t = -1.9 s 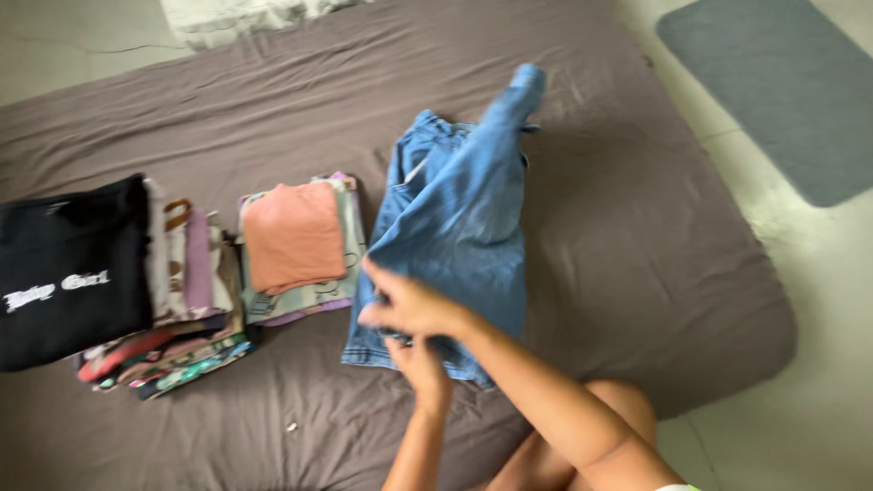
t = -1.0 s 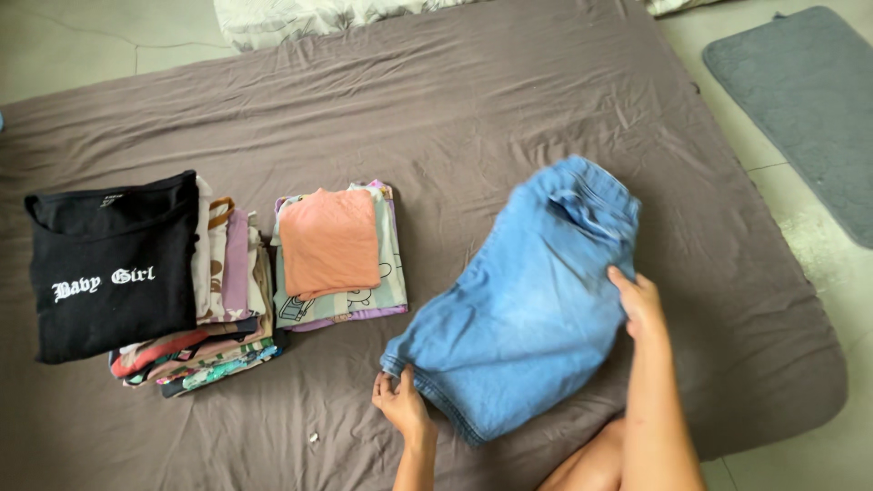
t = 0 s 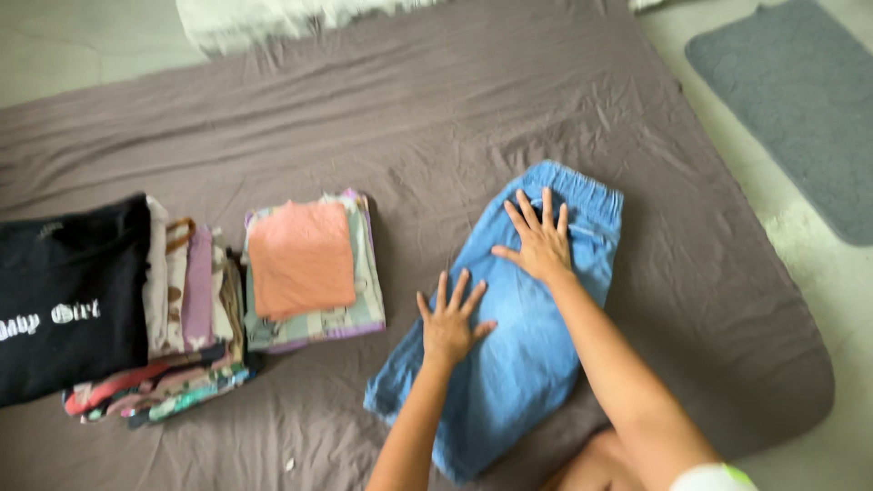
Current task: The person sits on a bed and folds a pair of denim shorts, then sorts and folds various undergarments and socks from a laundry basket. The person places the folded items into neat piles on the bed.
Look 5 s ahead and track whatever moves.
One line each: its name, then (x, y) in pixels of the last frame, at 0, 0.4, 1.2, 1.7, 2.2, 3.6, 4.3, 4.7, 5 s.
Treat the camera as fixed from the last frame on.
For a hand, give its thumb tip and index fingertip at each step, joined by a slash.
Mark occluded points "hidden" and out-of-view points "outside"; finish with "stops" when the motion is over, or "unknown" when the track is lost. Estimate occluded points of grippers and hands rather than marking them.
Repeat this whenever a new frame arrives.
blue denim shorts: (507, 311) (507, 311) (507, 331) (505, 331) (505, 335) (539, 302) (544, 299) (542, 289) (551, 273)
left hand: (500, 324)/(485, 280) (497, 338)/(481, 285) (427, 345)/(414, 331) (418, 344)/(407, 347) (418, 349)/(409, 354) (472, 292)/(457, 277) (473, 329)/(467, 316) (481, 278)/(456, 274) (493, 203)/(478, 195)
right hand: (495, 255)/(510, 203) (495, 390)/(506, 345) (574, 386)/(544, 393) (560, 398)/(548, 390) (582, 389)/(575, 388) (609, 352)/(618, 336) (623, 231)/(624, 233) (633, 333)/(632, 340) (606, 348)/(621, 347)

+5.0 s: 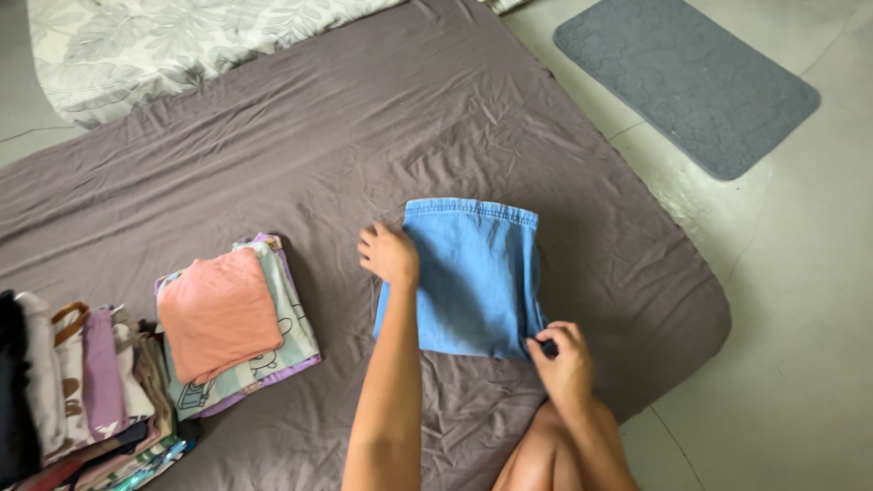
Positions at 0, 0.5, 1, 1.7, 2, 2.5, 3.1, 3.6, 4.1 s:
blue denim shorts: (468, 280) (451, 266) (452, 276) (465, 288) (458, 279) (449, 272) (459, 270) (463, 292) (525, 235)
left hand: (401, 223)/(386, 217) (523, 222)/(515, 186) (493, 335)/(452, 272) (453, 264)/(428, 229) (450, 257)/(423, 225) (527, 362)/(536, 347) (529, 353)/(530, 346) (449, 298)/(418, 262) (469, 228)/(457, 231)
right hand: (531, 340)/(543, 336) (526, 320)/(539, 317) (545, 305)/(544, 308) (521, 227)/(536, 223) (483, 280)/(500, 242) (536, 314)/(538, 316) (541, 296)/(548, 298) (515, 263)/(525, 271) (579, 209)/(586, 208)

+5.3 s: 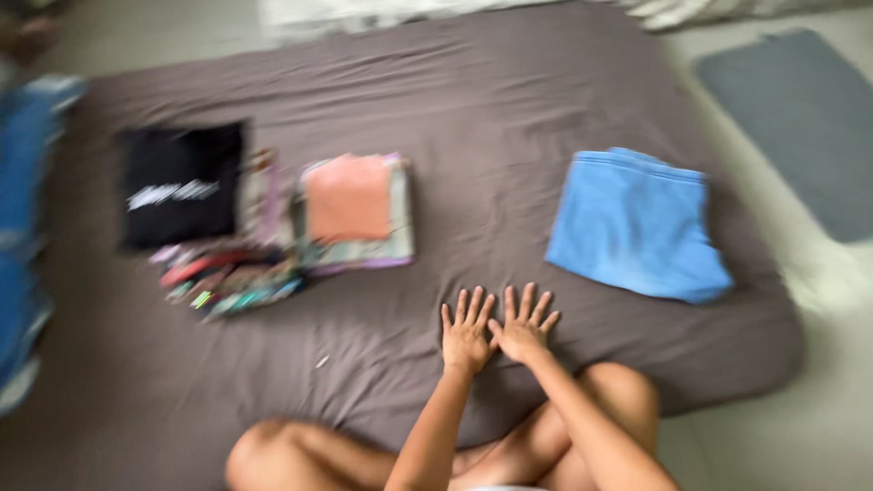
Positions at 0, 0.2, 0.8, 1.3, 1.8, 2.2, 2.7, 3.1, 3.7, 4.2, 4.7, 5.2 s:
bundle of mixed socks and undergarments: hidden outside outside outside outside outside (126, 370) (302, 365) (302, 344) stops
bundle of pink and gray undergarments: hidden hidden hidden hidden hidden hidden outside outside outside outside outside (154, 375)
left hand: (499, 334)/(490, 295) (424, 362)/(414, 327) outside outside outside outside outside (215, 446)/(172, 391) outside outside (143, 442)/(96, 386) (206, 345)/(163, 341)
right hand: (490, 322)/(511, 288) (420, 364)/(429, 328) outside outside outside outside (211, 420)/(182, 361) (301, 400)/(285, 342) outside outside (200, 447)/(187, 389) (349, 382)/(354, 325)

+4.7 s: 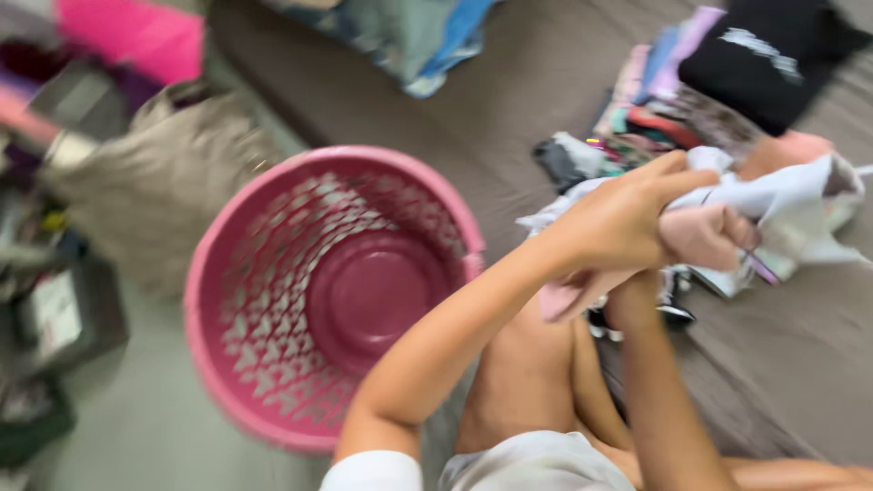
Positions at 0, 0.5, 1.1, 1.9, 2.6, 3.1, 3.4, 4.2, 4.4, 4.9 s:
bundle of mixed socks and undergarments: (641, 259) (641, 259) (641, 259) (641, 259) (641, 259) (641, 259) (610, 258) (624, 267) (641, 268) (629, 270)
bundle of pink and gray undergarments: (709, 225) (575, 196) (551, 195) stops
white ankle sock: hidden (598, 286) (596, 294) (850, 385) (804, 375) (826, 378) stops
white ankle sock: hidden hidden hidden hidden hidden (646, 214) (612, 199) (689, 197) (713, 208) (797, 322)
left hand: (678, 257)/(718, 194) (583, 197)/(562, 166) (593, 286)/(605, 274) (836, 363)/(833, 335) (645, 357)/(675, 308) (594, 230)/(598, 211) (585, 205)/(578, 190) (623, 139)/(634, 158) (667, 172)/(661, 178) (786, 274)/(772, 300)
right hand: (572, 270)/(595, 224) (624, 321)/(671, 286) (639, 308)/(657, 282) outside (724, 373)/(773, 357) (602, 322)/(607, 289) (602, 331)/(606, 309) (679, 227)/(691, 208) (678, 275)/(728, 233) (772, 365)/(815, 329)

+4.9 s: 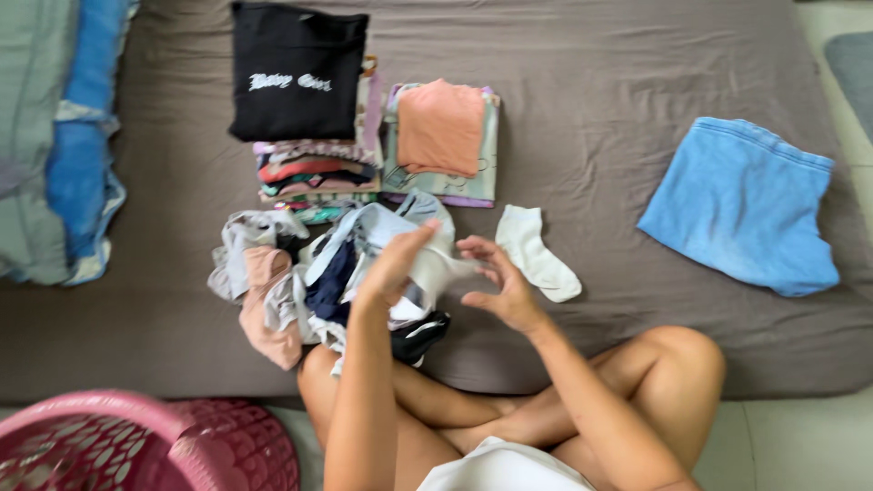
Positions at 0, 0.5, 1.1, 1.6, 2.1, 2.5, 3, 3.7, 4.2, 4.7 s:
bundle of mixed socks and undergarments: (366, 280) (366, 280) (366, 280) (366, 280) (366, 280) (366, 280) (366, 280) (366, 280) (360, 290) (349, 291)
white ankle sock: (533, 255) (533, 255) (533, 255) (531, 253) (600, 229) (595, 234) (632, 248) stops
white ankle sock: (439, 270) (588, 219) (538, 255) (532, 252) (602, 229) (598, 233) (636, 242) stops
white sock with dark gray foot: hidden (430, 260) (430, 260) (430, 260) (430, 260) (430, 260) (429, 265) (518, 267) (520, 278) (520, 278)
left hand: (430, 225)/(446, 243) (401, 234)/(370, 215) (519, 231)/(506, 216) (509, 218)/(499, 211) (577, 193)/(569, 187) (577, 201)/(566, 181) (384, 245)/(362, 234) (495, 275)/(474, 217) (401, 282)/(389, 260) (291, 232)/(283, 213)
right hand: (467, 301)/(474, 250) (569, 242)/(583, 238) (563, 279)/(576, 275) (553, 273)/(563, 275) (626, 261)/(629, 268) (616, 279)/(623, 281) (528, 257)/(544, 235) (521, 304)/(552, 263) (394, 272)/(391, 245) (373, 344)/(347, 270)

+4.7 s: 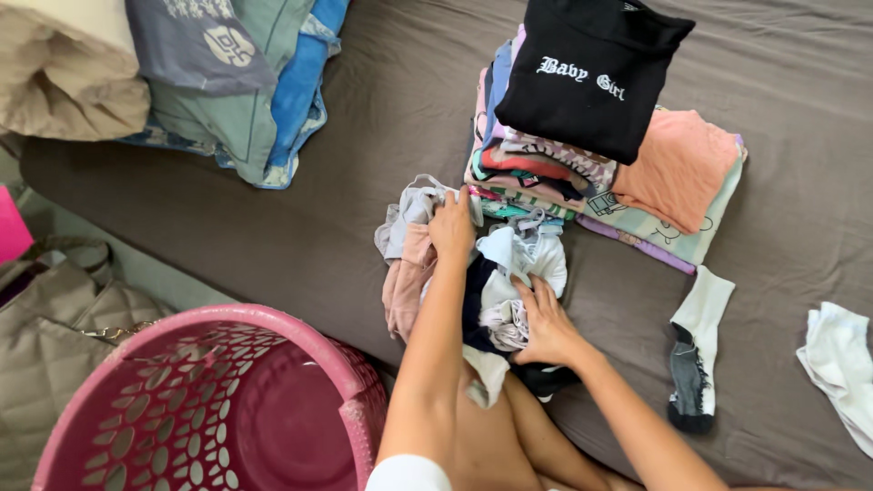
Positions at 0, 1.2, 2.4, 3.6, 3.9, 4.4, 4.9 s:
bundle of mixed socks and undergarments: (507, 297) (493, 293) (493, 293) (493, 293) (493, 293) (458, 288) (442, 298)
white sock with dark gray foot: (697, 349) (697, 349) (697, 349) (726, 337) (757, 346) stops
white sock with dark gray foot: hidden (699, 298) (650, 337) (716, 329) (758, 342) stops
white undergarment with straps: hidden (466, 261) (466, 261) (466, 261) (466, 261) (466, 261) (439, 264)
left hand: (462, 212)/(462, 191) (743, 258)/(778, 291) (671, 303)/(659, 271) (726, 330)/(738, 289) (599, 347)/(611, 328) (453, 337)/(450, 322) (481, 362)/(460, 340)
right hand: (510, 358)/(513, 275) (810, 360)/(723, 327) (693, 387)/(712, 382) (690, 371)/(735, 343) (689, 344)/(751, 318) (491, 343)/(477, 309) (444, 242)/(450, 228)

